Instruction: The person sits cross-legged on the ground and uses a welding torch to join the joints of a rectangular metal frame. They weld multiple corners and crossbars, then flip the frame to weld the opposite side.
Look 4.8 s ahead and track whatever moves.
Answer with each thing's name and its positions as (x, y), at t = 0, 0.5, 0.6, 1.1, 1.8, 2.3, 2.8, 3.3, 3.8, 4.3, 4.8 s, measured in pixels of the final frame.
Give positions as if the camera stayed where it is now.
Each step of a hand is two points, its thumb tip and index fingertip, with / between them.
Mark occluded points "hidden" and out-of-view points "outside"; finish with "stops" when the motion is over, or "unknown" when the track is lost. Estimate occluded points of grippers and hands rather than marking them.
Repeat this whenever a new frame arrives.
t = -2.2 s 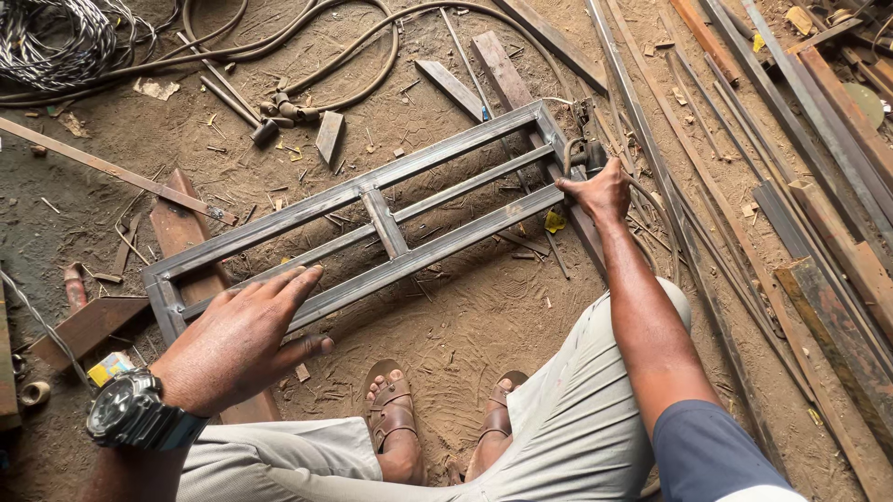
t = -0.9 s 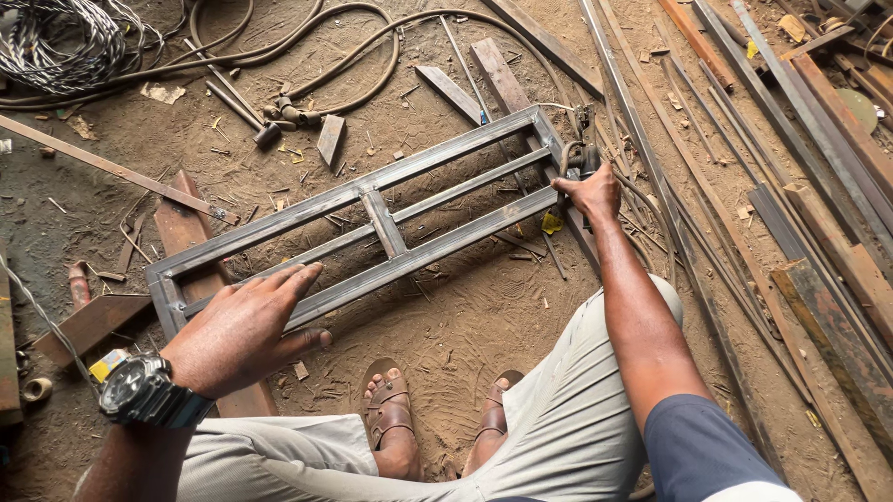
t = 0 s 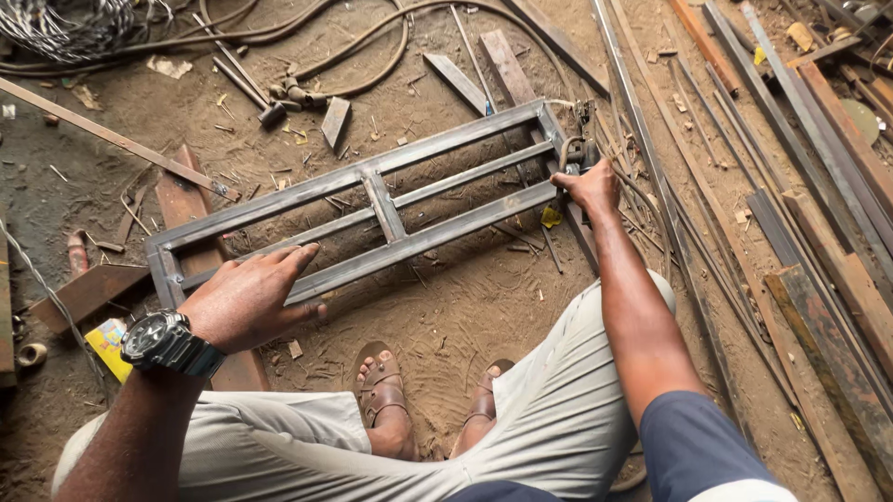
welding electrode holder with rod: (586, 152) (591, 151) (593, 146) (582, 151) (605, 156) (582, 151) stops
left hand: (321, 313)/(311, 245) (310, 309)/(291, 246) (310, 310)/(292, 245) (315, 307)/(298, 246) stops
right hand: (552, 175)/(608, 162) (554, 165)/(577, 169) (556, 165)/(594, 167) (546, 172)/(597, 158) (570, 160)/(586, 168) (550, 178)/(597, 163) (550, 168)/(601, 161) (547, 170)/(599, 158) stops

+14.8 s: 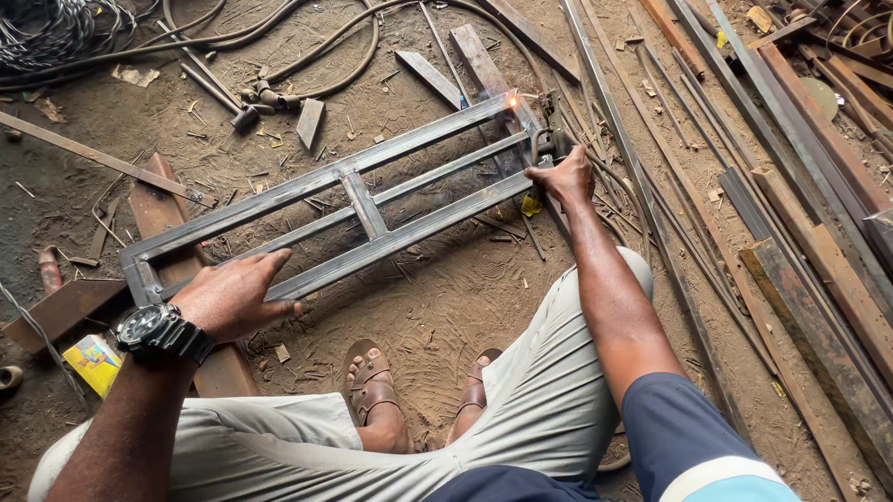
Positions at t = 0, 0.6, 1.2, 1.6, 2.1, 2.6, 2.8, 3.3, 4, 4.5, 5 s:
welding electrode holder with rod: (557, 142) (569, 134) (589, 167) (581, 164) stops
left hand: (299, 311)/(283, 249) (303, 302)/(286, 240) (227, 248)/(186, 178) (197, 249)/(150, 191) (205, 249)/(161, 188) (212, 247)/(165, 191) (215, 248)/(171, 190) (219, 250)/(176, 193) stops
right hand: (520, 164)/(576, 145) (534, 164)/(584, 146) (554, 191)/(604, 175) (545, 191)/(599, 169) stops

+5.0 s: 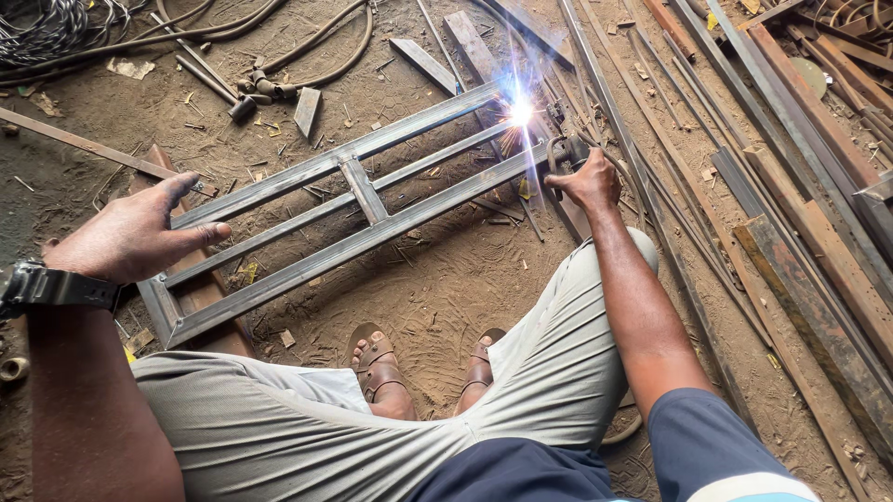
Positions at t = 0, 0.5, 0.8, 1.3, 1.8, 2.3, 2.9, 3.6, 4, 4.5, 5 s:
welding electrode holder with rod: (573, 148) (572, 148) (572, 148) (577, 147) (580, 148) (580, 148) (599, 151) (617, 163) (626, 171) stops
left hand: (227, 233)/(185, 177) (228, 233)/(185, 177) (229, 233)/(185, 178) (228, 232)/(186, 178) (229, 232)/(184, 178) (230, 232)/(189, 177) (241, 227)/(206, 171) (244, 228)/(201, 172) (246, 231)/(202, 175) (239, 233)/(195, 176) (239, 231)/(195, 178)
right hand: (543, 178)/(593, 152) (542, 179)/(594, 149) (542, 178)/(592, 151) (543, 172)/(594, 156) (542, 173)/(598, 151) (543, 174)/(599, 150) (568, 175)/(607, 162) (591, 191)/(632, 174) (602, 199)/(635, 181) (599, 196)/(636, 175) (593, 195)/(641, 168)

